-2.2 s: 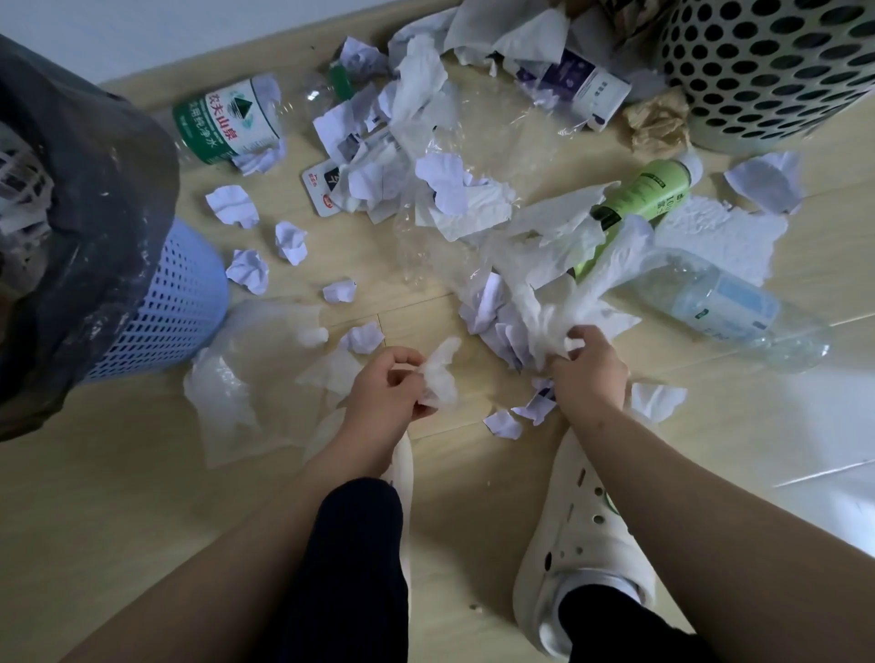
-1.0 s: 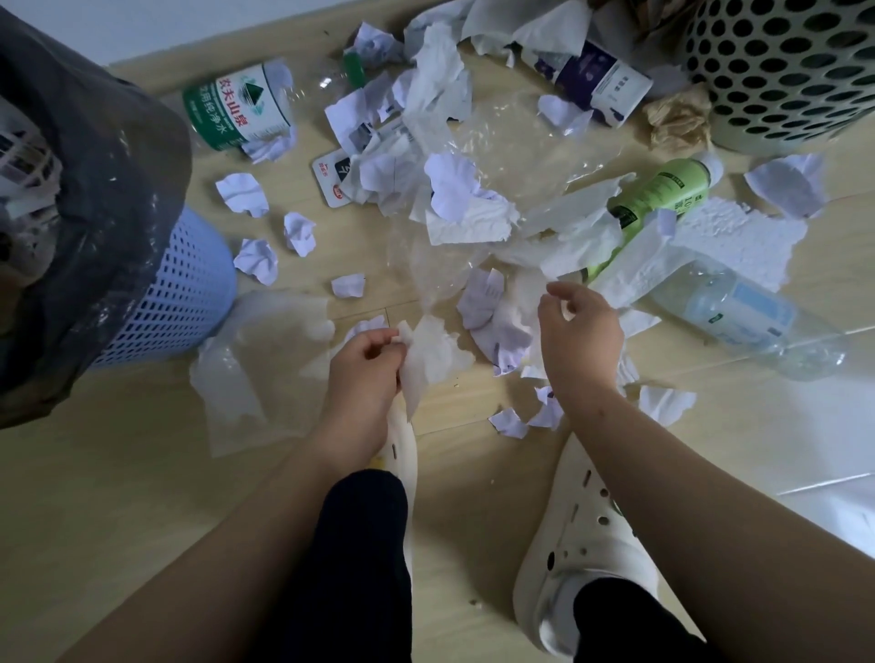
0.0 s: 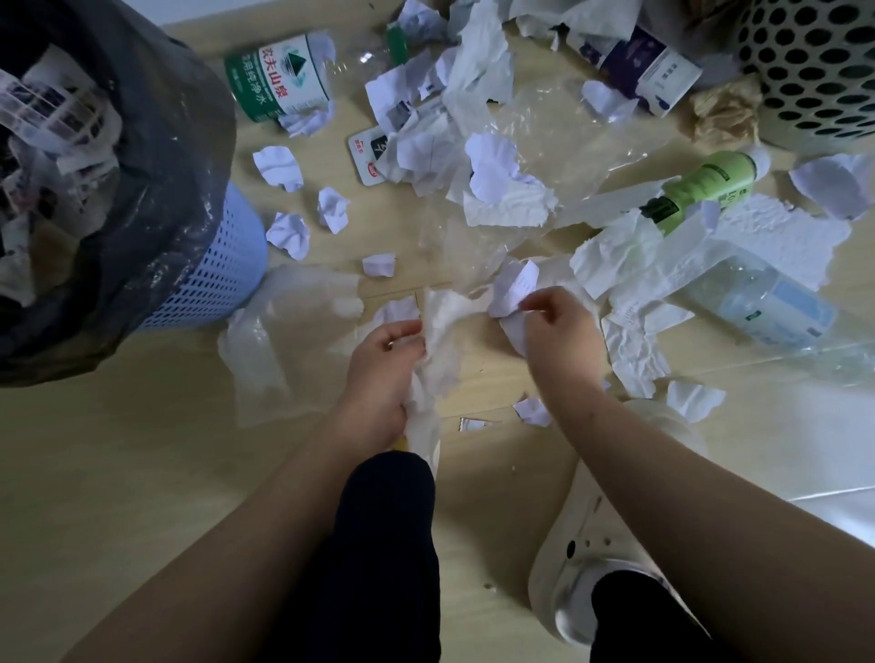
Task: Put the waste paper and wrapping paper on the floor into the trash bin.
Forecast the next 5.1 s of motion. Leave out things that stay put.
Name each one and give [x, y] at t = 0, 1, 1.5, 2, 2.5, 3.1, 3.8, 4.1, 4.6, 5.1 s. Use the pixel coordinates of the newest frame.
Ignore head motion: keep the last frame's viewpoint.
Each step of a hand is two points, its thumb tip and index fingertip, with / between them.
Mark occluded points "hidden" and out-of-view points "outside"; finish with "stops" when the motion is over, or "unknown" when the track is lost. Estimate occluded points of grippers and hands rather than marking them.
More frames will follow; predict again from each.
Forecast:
white tissue bunch: [435, 349] [442, 304] [428, 320] [79, 93] [85, 129] [59, 186] stops
translucent plastic bag: [294, 342] [294, 342] [294, 342] [294, 342] [294, 342] [271, 335] [359, 259] [344, 232] [350, 238] [402, 264]
clear plastic wrap: [561, 144] [561, 144] [561, 144] [561, 144] [561, 144] [561, 144] [561, 144] [544, 153] [386, 143] [433, 170]
crumpled lavender paper: [492, 165] [492, 165] [492, 165] [492, 165] [492, 165] [492, 165] [492, 165] [492, 165] [446, 108] [549, 162]
left hand: [422, 336]/[426, 321] [419, 259]/[437, 273] [422, 308]/[414, 283] [40, 105]/outside [60, 151]/[39, 115] [323, 339]/[322, 296] [369, 301]/[372, 276] [297, 235]/[290, 214] [295, 186]/[348, 220] [383, 220]/[375, 195]
right hand: [536, 320]/[513, 305] [449, 323]/[454, 313] [436, 328]/[431, 321] [101, 144]/[31, 106] [180, 195]/[141, 172] [402, 302]/[387, 297] [482, 231]/[480, 260] [475, 229]/[476, 220] [383, 288]/[383, 286] [414, 183]/[465, 149]

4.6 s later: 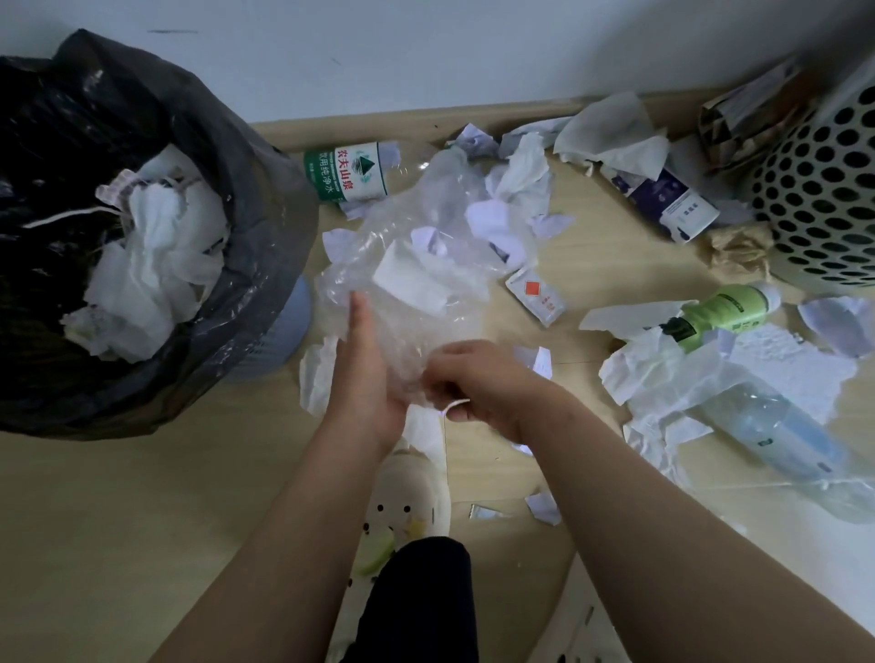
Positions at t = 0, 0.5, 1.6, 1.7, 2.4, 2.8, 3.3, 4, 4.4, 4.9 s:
translucent plastic bag: [396, 328] [441, 358] [438, 365] [432, 366] [395, 369] [395, 326] [448, 268] [203, 247] [147, 199] [165, 244]
clear plastic wrap: [437, 246] [475, 270] [474, 270] [461, 263] [483, 264] [385, 280] [467, 208] [237, 273] hidden hidden
crumpled lavender paper: [495, 226] [580, 274] stops
left hand: [359, 283]/[394, 308] [431, 321]/[426, 297] [411, 319]/[421, 303] [399, 319]/[413, 304] [366, 314]/[361, 312] [409, 305]/[402, 305] [406, 255]/[412, 246] [187, 273]/[194, 246] [204, 259]/[186, 191] [499, 356]/[509, 334]
right hand: [422, 380]/[425, 381] [463, 292]/[508, 262] [590, 332]/[602, 332] [586, 309]/[610, 334] [543, 301]/[542, 259] [412, 350]/[407, 366] [472, 239]/[489, 216] [310, 262]/[311, 236] [376, 276]/[379, 257] [573, 360]/[570, 340]

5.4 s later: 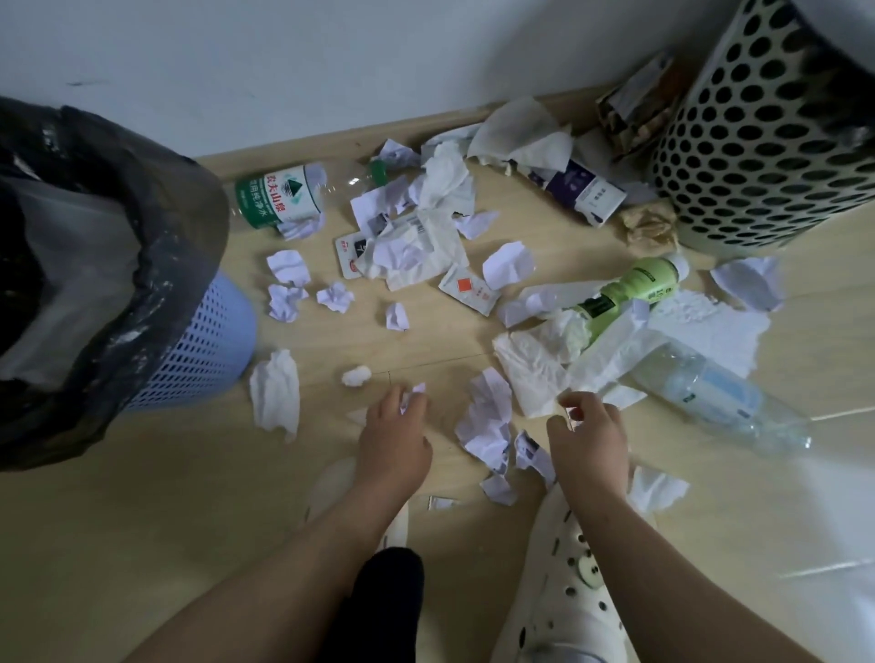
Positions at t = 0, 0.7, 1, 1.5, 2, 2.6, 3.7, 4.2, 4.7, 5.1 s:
crumpled printed paper scrap: [535, 457] [516, 450] [517, 432] hidden hidden hidden hidden hidden hidden hidden
folded crumpled paper: [489, 396] [489, 396] [489, 396] [489, 396] [489, 396] [493, 395] [427, 388] [159, 223] [115, 236] [118, 237]
crumpled paper piece: [483, 439] [454, 445] [445, 453] [444, 453] [445, 464] [426, 438] [357, 372] outside [65, 329] [74, 335]
left hand: [412, 431]/[422, 388] [448, 438]/[446, 441] [436, 410]/[416, 427] [426, 450]/[445, 430] [437, 456]/[434, 437] [414, 434]/[420, 437] [366, 364]/[360, 349] outside outside outside
right hand: [559, 419]/[559, 399] [521, 449]/[510, 442] [519, 443]/[517, 447] [520, 463]/[499, 427] [500, 487]/[497, 476] [501, 427]/[486, 422] [421, 385]/[428, 383] [149, 208]/[131, 213] [36, 192]/[79, 206] [243, 264]/[227, 263]

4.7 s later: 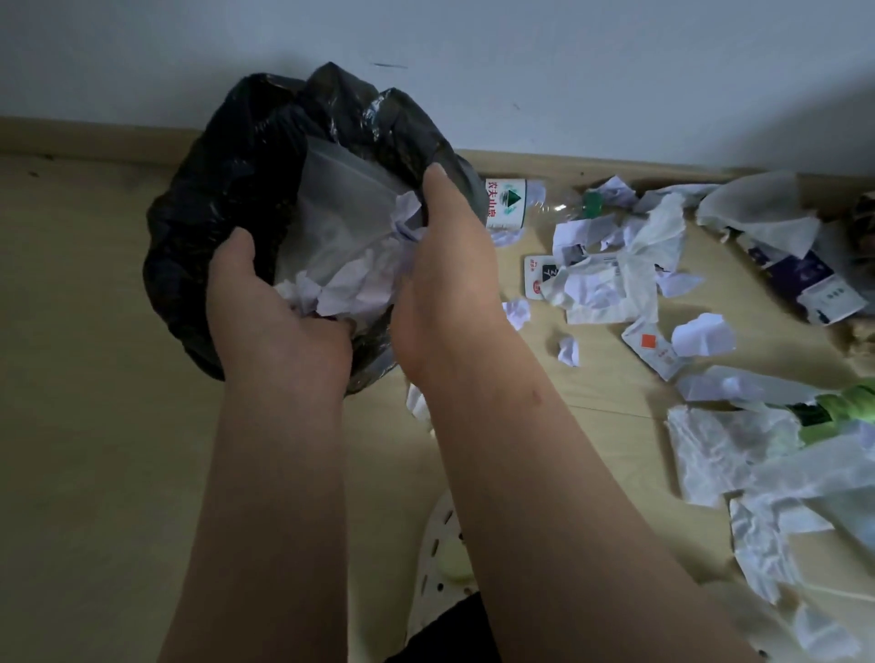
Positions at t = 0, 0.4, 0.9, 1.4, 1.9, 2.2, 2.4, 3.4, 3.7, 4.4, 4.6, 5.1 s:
snack packet with black label: [543, 276] [543, 276] [543, 276] [543, 276] [543, 276] [543, 276] [543, 276] [543, 276] [543, 276] [564, 311] [576, 313] [576, 313]
crumpled paper ball: [581, 470] [581, 470] [581, 470] [559, 496] [606, 466] [614, 451] [633, 455] hidden hidden hidden hidden hidden
crumpled paper ball: [515, 313] [515, 313] [515, 313] [515, 313] [522, 312] [529, 366] [515, 412] hidden hidden hidden hidden hidden
crumpled paper ball: [464, 303] [464, 303] [464, 303] [464, 303] [464, 303] [464, 303] [464, 303] [473, 325] [500, 315] hidden hidden hidden
crumpled paper ball: [499, 279] [499, 279] [499, 279] [499, 279] [499, 279] [499, 279] [499, 279] [499, 279] [502, 282] [521, 317] [528, 330] [548, 366]
crumpled lavender paper: [593, 288] [593, 288] [593, 288] [593, 288] [593, 288] [593, 288] [593, 288] [593, 288] [593, 288] [592, 333] [606, 338] [640, 320]
flat white tissue: [632, 290] [632, 290] [632, 290] [632, 290] [632, 290] [632, 290] [632, 290] [632, 290] [632, 290] [621, 307] [622, 310] [581, 347]
left hand: [265, 212]/[302, 236] [357, 231]/[368, 193] [542, 366]/[557, 350] [500, 453]/[508, 443] [525, 353]/[540, 308] [523, 404]/[539, 368] [521, 406]/[521, 400] [477, 330]/[474, 320] [507, 316]/[497, 310] [522, 327]/[509, 334] [518, 339]/[513, 351] [543, 317]/[534, 338]
right hand: [418, 174]/[409, 187] [523, 277]/[513, 272] [584, 434]/[571, 410] [558, 491]/[547, 485] [593, 468]/[587, 470] [598, 451]/[597, 453] [612, 464]/[616, 458] [566, 382]/[537, 349] [572, 384]/[572, 375] [583, 340]/[582, 334] [589, 329]/[584, 334] [637, 313]/[624, 337]

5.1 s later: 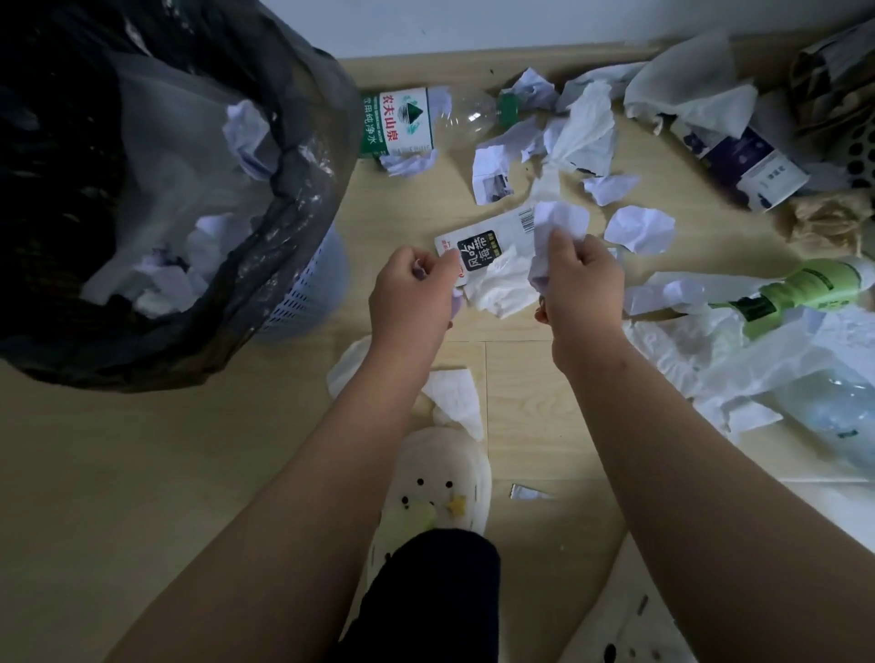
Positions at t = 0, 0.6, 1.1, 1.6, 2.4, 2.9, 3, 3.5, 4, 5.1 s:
green drink bottle: [807, 290] [807, 290] [807, 290] [807, 290] [807, 290] [807, 290] [807, 290] [774, 253] [821, 237] [821, 237]
crumpled paper ball: [454, 301] [57, 185] hidden hidden hidden hidden hidden hidden hidden hidden
crumpled lavender paper: [558, 230] [140, 83] [208, 165] stops
triangular white tissue: [455, 396] [455, 396] [455, 396] [455, 396] [506, 405] [537, 411] [542, 388] [534, 301] hidden hidden
wrinkled white tissue: [717, 449] [717, 449] [717, 449] [717, 449] [717, 449] [705, 431] [689, 404] [564, 278] [565, 254] [526, 296]
long white tissue: [766, 358] [766, 358] [766, 358] [766, 358] [766, 358] [766, 358] [769, 361] [671, 288] [640, 235] [643, 355]
crumpled white tissue sheet: [680, 344] [680, 344] [680, 344] [680, 344] [680, 344] [680, 344] [680, 344] [683, 250] [704, 209] [728, 212]
small white tissue piece: hidden hidden hidden hidden [800, 517] [788, 462] hidden hidden hidden hidden
left hand: [452, 245]/[443, 271] [40, 113]/[133, 154] [128, 91]/[138, 57] [527, 222]/[544, 220] [532, 426]/[553, 413] [533, 408]/[558, 398] [541, 386]/[561, 377] [538, 305]/[542, 283] [526, 287]/[531, 243] [533, 263]/[530, 272]
right hand: [560, 225]/[546, 254] [124, 85]/[151, 135] [286, 111]/[246, 113] [551, 269]/[541, 269] [761, 549]/[779, 505] [743, 471]/[744, 436] [716, 437]/[722, 389] [574, 313]/[574, 279] [596, 254]/[584, 254] [570, 265]/[565, 255]

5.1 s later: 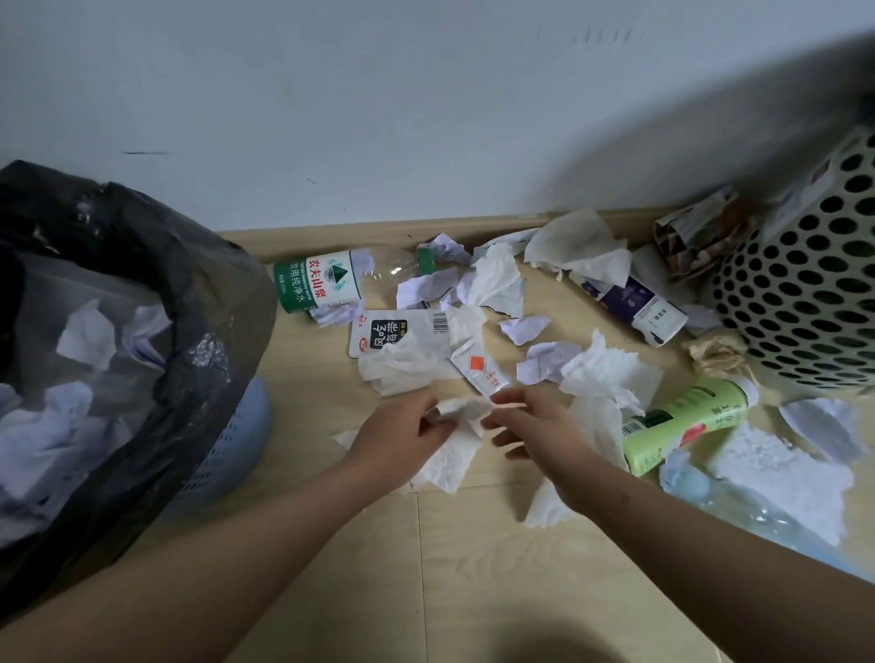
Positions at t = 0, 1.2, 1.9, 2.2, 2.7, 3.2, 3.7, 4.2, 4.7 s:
crumpled lavender paper: [548, 361] [544, 366] [544, 361] [534, 367] [530, 346] [502, 306] [477, 287] [553, 350] [542, 351]
crumpled white tissue sheet: [611, 376] [611, 376] [594, 372] [620, 368] stops
ragged white tissue: [494, 276] [494, 276] [494, 276] [494, 276] [494, 276] [491, 272] [488, 273] [504, 332] [494, 341]
flat white tissue: [407, 361] [419, 356] [429, 357] [433, 350] stops
torn printed paper: [421, 291] [421, 291] [421, 291] [421, 291] [433, 285] [432, 282] [408, 298] [402, 310] [410, 315]
left hand: [454, 412]/[452, 421] [398, 362]/[390, 376] [412, 367]/[417, 362] [426, 358]/[422, 349] [416, 303]/[411, 290] [408, 314]/[411, 285] [409, 324]/[404, 327] [385, 325]/[383, 329] [400, 338]/[400, 333]
right hand: [489, 413]/[485, 402] [531, 321]/[533, 317] [632, 364]/[631, 346] [549, 344]/[537, 331] [535, 359]/[537, 364] [496, 321]/[499, 293] [482, 326]/[463, 290] [504, 362]/[525, 373] [531, 362]/[549, 369]

